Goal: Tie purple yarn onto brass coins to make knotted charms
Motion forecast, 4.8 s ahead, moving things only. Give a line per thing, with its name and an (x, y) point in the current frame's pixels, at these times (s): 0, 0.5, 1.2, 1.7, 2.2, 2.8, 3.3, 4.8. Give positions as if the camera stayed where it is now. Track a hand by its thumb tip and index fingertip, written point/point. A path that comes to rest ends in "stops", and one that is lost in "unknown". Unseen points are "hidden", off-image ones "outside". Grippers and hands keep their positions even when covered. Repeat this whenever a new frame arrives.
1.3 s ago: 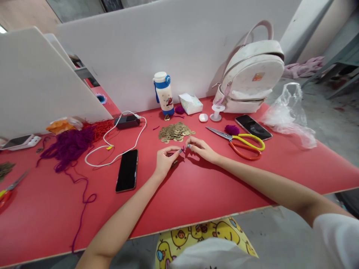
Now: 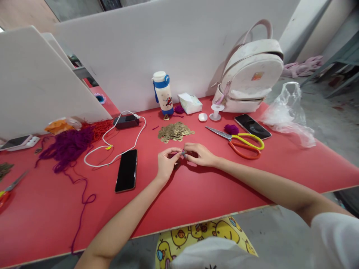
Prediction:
brass coin charm with purple yarn: (180, 160) (181, 156) (182, 156) (183, 155) (180, 152) (180, 153) (180, 154) (179, 163)
left hand: (183, 152)/(182, 152) (185, 155)/(185, 154) (185, 157)/(184, 153) (189, 159)/(187, 155) (180, 150)/(182, 154) (183, 153)/(181, 155) (181, 151)/(180, 155) (181, 150)/(180, 151)
right hand: (184, 156)/(187, 158) (183, 150)/(190, 157) (187, 145)/(193, 154) (190, 138)/(194, 147) (182, 152)/(182, 155) (185, 151)/(184, 154) (184, 149)/(185, 153) (182, 156)/(184, 157)

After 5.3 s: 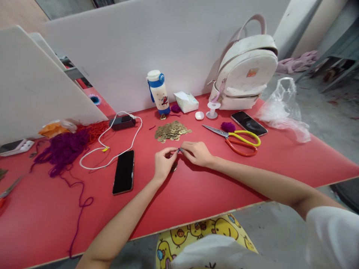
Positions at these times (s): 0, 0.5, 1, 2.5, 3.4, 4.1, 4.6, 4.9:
right hand: (183, 150)/(184, 154) (183, 152)/(183, 154) (184, 150)/(184, 153) (181, 150)/(182, 150) (182, 148)/(182, 148) (182, 149)/(182, 149) (183, 147)/(183, 148) (183, 144)/(183, 145)

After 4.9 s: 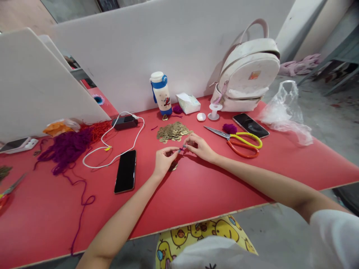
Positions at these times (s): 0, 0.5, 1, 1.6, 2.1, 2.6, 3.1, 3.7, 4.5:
brass coin charm with purple yarn: (176, 161) (176, 160) (178, 160) (178, 163) (176, 163) (178, 160) (178, 159) (176, 161) (183, 152)
right hand: (184, 145)/(184, 146) (183, 149)/(181, 151) (182, 154)/(184, 156) (182, 156)/(186, 159) (181, 154)/(185, 157) (185, 145)/(189, 152) (187, 143)/(192, 149) (181, 153)/(181, 155) (203, 154)/(204, 159)

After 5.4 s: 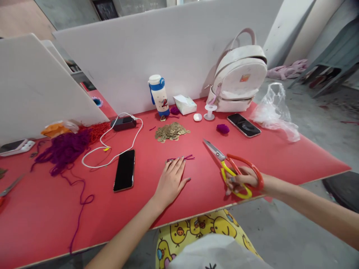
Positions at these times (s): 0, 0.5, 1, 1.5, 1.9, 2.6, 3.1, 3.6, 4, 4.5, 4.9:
scissors with red and yellow handles: (225, 161) (221, 181) (212, 176) (212, 175) (216, 169) (220, 167) (219, 167) (219, 167) (218, 166) (220, 170) (219, 170)
right hand: (228, 177)/(233, 183) (240, 184)/(239, 211) (225, 184)/(229, 203) (222, 179)/(235, 204) (231, 186)/(234, 188) (247, 185)/(240, 179) (241, 183)/(239, 180) (239, 184)/(237, 181) (228, 175)/(239, 186) (234, 181)/(240, 193) (232, 179)/(240, 189)

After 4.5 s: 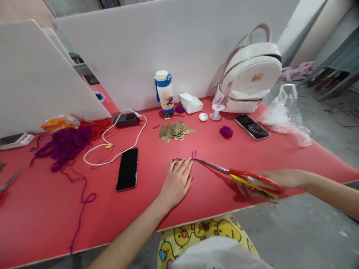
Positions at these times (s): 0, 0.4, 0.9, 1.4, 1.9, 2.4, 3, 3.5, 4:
brass coin charm with purple yarn: (179, 160) (179, 160) (186, 165) stops
scissors with red and yellow handles: (231, 173) (230, 172) (228, 180) (231, 187) (228, 185) (227, 184) (227, 184) (227, 184) (232, 181)
left hand: (191, 176)/(194, 163) (191, 177)/(195, 164) (187, 166)/(188, 164) (187, 165)/(187, 170) stops
right hand: (244, 184)/(248, 196) (241, 183)/(249, 193) (240, 191)/(250, 205) (242, 198)/(252, 212) (238, 195)/(247, 209) (237, 194)/(248, 209) (238, 191)/(248, 206) (242, 195)/(253, 204) (238, 188)/(256, 194)

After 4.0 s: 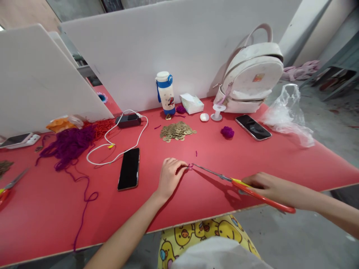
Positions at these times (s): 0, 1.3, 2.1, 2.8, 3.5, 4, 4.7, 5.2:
brass coin charm with purple yarn: (187, 166) (175, 161) (176, 160) (178, 160) (178, 162) (180, 162) (184, 139) (174, 104)
scissors with red and yellow handles: (233, 181) (238, 167) stops
short purple yarn scrap: (196, 154) (196, 154) (196, 154) (193, 150) (146, 142) stops
short purple yarn scrap: hidden (198, 189) (198, 156) (194, 152) (147, 142) stops
left hand: (187, 166)/(188, 168) (174, 155)/(173, 155) (177, 157)/(175, 157) (178, 159)/(178, 158) (177, 160)/(178, 158) (179, 161)/(180, 159) (179, 131)/(178, 131) (175, 99)/(176, 97)
right hand: (239, 188)/(257, 195) (245, 172)/(243, 164) (200, 153)/(200, 155) (194, 148)/(194, 150) (157, 130)/(146, 124) unknown

